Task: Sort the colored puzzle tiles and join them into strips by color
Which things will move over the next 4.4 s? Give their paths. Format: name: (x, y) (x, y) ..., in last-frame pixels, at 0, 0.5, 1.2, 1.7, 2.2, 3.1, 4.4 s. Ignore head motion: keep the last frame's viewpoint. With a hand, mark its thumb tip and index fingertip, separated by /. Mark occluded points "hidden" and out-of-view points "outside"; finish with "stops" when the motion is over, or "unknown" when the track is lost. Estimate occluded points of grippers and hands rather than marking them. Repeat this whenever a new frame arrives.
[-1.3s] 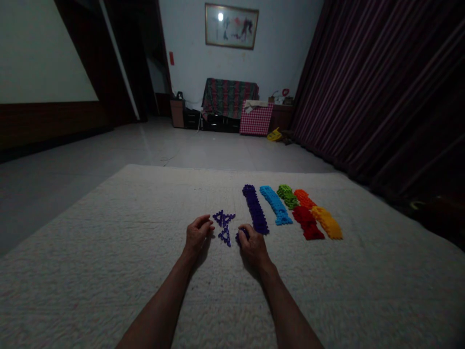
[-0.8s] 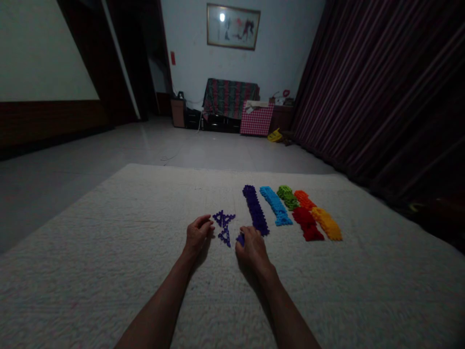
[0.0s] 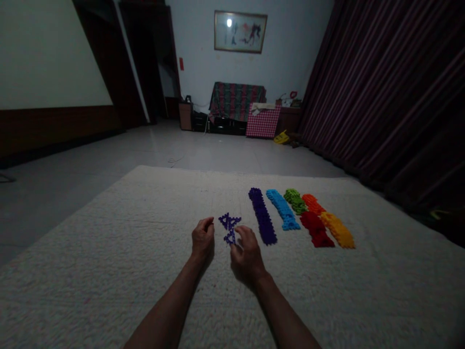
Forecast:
purple triangle tile: (230, 238) (229, 236) (241, 229) hidden hidden hidden hidden
left hand: (213, 225)/(214, 219) (223, 227)/(230, 218) (222, 226)/(230, 218) (222, 225)/(230, 218) (222, 225)/(229, 218) (216, 217)/(222, 207) (220, 230)/(226, 225)
right hand: (238, 244)/(237, 228) (234, 242)/(227, 233) (250, 233)/(243, 224) (276, 236)/(270, 229) (279, 237)/(272, 231) (237, 231)/(234, 221) unknown

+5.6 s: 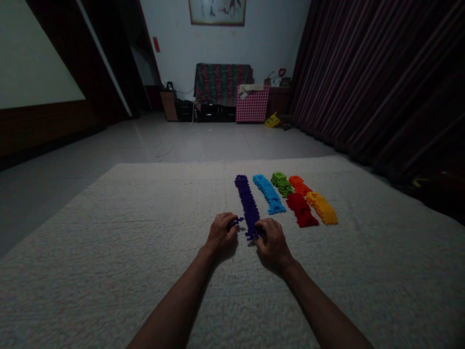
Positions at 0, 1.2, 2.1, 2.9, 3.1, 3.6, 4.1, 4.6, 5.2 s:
purple triangle tile: (237, 221) (254, 232) hidden hidden hidden hidden hidden hidden hidden
left hand: (233, 226)/(238, 218) (254, 240)/(256, 223) (226, 243)/(231, 239) (215, 247)/(219, 245) (215, 247)/(220, 244) (214, 248)/(219, 242) (214, 241)/(218, 241) stops
right hand: (262, 238)/(255, 227) (269, 222)/(265, 215) (261, 222)/(258, 216) (261, 221)/(259, 217) (262, 221)/(259, 217) (263, 221)/(259, 216) (251, 198)/(251, 192) (252, 200)/(250, 194) (252, 201)/(251, 196)

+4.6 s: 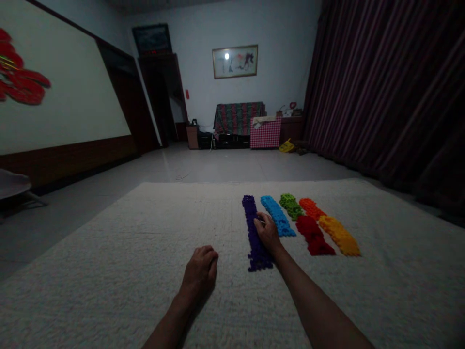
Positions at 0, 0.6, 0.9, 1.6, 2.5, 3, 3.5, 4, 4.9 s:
left hand: (214, 258)/(219, 259) (213, 259)/(218, 259) (213, 260)/(219, 259) (214, 260)/(218, 260) (212, 261)/(218, 260) (213, 261)/(218, 260) (213, 261)/(219, 259) (215, 262)/(217, 258) (257, 204)/(253, 200)

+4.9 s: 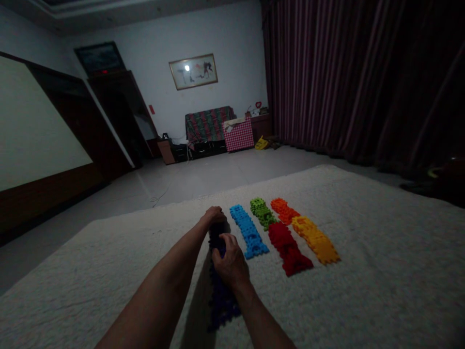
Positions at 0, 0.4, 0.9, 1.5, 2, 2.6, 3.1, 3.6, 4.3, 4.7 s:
stack of purple puzzle tiles: (219, 271) (218, 275) (219, 274) (223, 273) (221, 271) (218, 274) (212, 279) (155, 292) (95, 274) (80, 288)
left hand: (225, 219)/(222, 214) (221, 223)/(218, 216) (220, 226)/(220, 221) (221, 225)/(222, 227) (224, 234)/(225, 235) (223, 242)/(227, 240) (217, 254)/(224, 247) (159, 268)/(170, 263) (89, 257)/(102, 248) (68, 267)/(82, 259)
right hand: (218, 249)/(219, 236) (218, 249)/(218, 236) (215, 250)/(219, 234) (219, 325)/(221, 264) (213, 312)/(225, 256) (212, 307)/(223, 258) (196, 302)/(211, 265) (118, 324)/(140, 282) (48, 298)/(81, 265) (15, 323)/(58, 283)

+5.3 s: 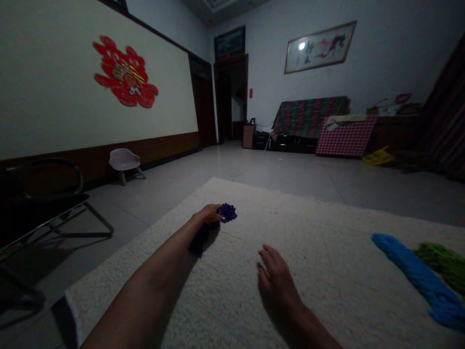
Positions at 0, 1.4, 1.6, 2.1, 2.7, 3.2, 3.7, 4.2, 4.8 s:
stack of blue puzzle tiles: (420, 275) (420, 275) (420, 275) (420, 275) (410, 267) (411, 274) (420, 282) (420, 286) (381, 286)
left hand: (219, 219)/(223, 209) (218, 223)/(218, 220) (232, 223)/(232, 218) (289, 246)/(288, 242) (384, 237)/(369, 227) (414, 250)/(390, 239) (432, 264)/(414, 254) (425, 265)/(418, 262) (371, 265)/(370, 259)
right hand: (262, 269)/(257, 254) (288, 274)/(282, 266) (286, 275)/(281, 265) (421, 300)/(426, 280) (423, 300)/(445, 287) (423, 300)/(452, 288) (428, 300)/outside (429, 300)/outside (382, 298)/(398, 276)

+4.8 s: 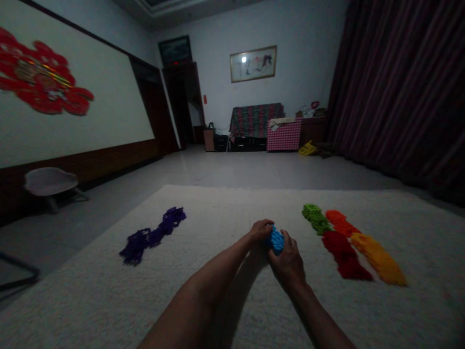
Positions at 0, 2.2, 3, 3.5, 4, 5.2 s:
stack of blue puzzle tiles: (277, 239) (151, 247) (163, 228) stops
stack of red puzzle tiles: (345, 257) (345, 257) (340, 251) (330, 237) (299, 233) (271, 257)
left hand: (270, 227)/(273, 224) (164, 214)/(170, 208) (226, 234)/(228, 232) (226, 235)/(228, 232) (267, 236)/(267, 230) (265, 233)/(265, 228)
right hand: (272, 247)/(281, 229) (152, 265)/(142, 258) (320, 245)/(324, 233) (324, 240)/(335, 231) (295, 238)/(301, 229) (308, 220)/(319, 211)

